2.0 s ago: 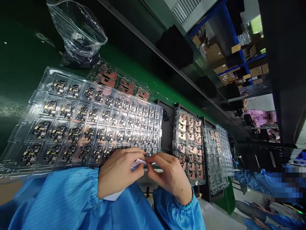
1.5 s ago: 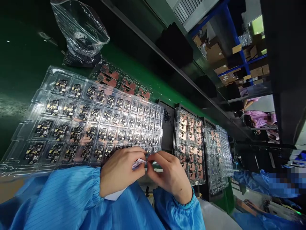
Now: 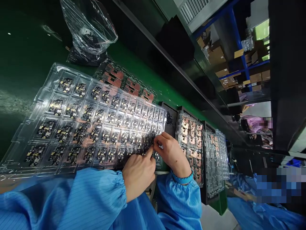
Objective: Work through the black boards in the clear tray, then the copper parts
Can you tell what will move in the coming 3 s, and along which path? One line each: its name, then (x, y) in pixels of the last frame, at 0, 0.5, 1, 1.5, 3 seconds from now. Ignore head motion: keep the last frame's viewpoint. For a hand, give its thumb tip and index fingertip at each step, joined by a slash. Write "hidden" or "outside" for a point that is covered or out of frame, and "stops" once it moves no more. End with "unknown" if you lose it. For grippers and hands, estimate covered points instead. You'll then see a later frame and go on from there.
white sticker sheet: hidden hidden (147, 169) (136, 182) hidden
left hand: (148, 168)/(148, 168) (147, 167)/(146, 168) (150, 166)/(152, 170) (151, 167)/(154, 170) (154, 169)/(153, 166)
right hand: (157, 143)/(155, 146) (157, 142)/(155, 145) (164, 161)/(160, 161) (158, 168)/(155, 169) (162, 145)/(161, 147)

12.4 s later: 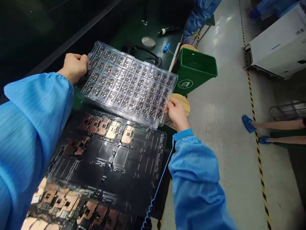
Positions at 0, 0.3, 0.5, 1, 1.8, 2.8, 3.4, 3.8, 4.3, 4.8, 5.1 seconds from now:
clear tray of black boards: (128, 84) (128, 91) (127, 92) (122, 91) stops

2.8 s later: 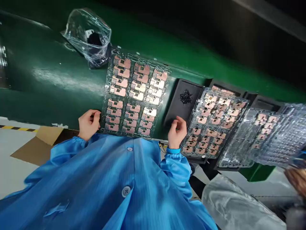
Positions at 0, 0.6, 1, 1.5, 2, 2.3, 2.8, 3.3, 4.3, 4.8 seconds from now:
copper-covered circuit board: (122, 62) (122, 62) (122, 62) (122, 62) (122, 62) (122, 62) (126, 75) (134, 110) (134, 113) (134, 115)
small black part: hidden hidden hidden hidden hidden (186, 103) (175, 112) (142, 112) (140, 108) hidden
left hand: (99, 113)/(100, 114) (94, 118)/(97, 120) (98, 114)/(100, 111) (108, 88)/(108, 80) (113, 95)/(112, 89) (120, 72)/(121, 65) (124, 73)/(124, 73) (134, 105)/(140, 98) (135, 111)/(143, 104) (136, 112)/(143, 105)
right hand: (176, 122)/(176, 117) (170, 121)/(169, 119) (172, 122)/(174, 117) (186, 101)/(189, 98) (189, 101)/(190, 104) (185, 101)/(189, 103) (173, 110)/(181, 107) (143, 112)/(147, 108) (138, 115)/(144, 111) (139, 115)/(142, 112)

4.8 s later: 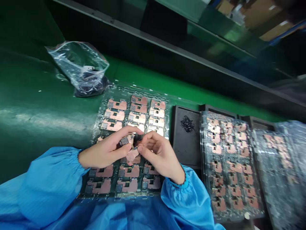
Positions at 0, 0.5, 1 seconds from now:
copper-covered circuit board: (131, 147) (198, 164) (186, 167)
left hand: (132, 143)/(142, 132) (135, 146)/(139, 134) (131, 136)/(134, 135)
right hand: (137, 147)/(142, 142) (207, 163)/(212, 161) (195, 159)/(201, 162)

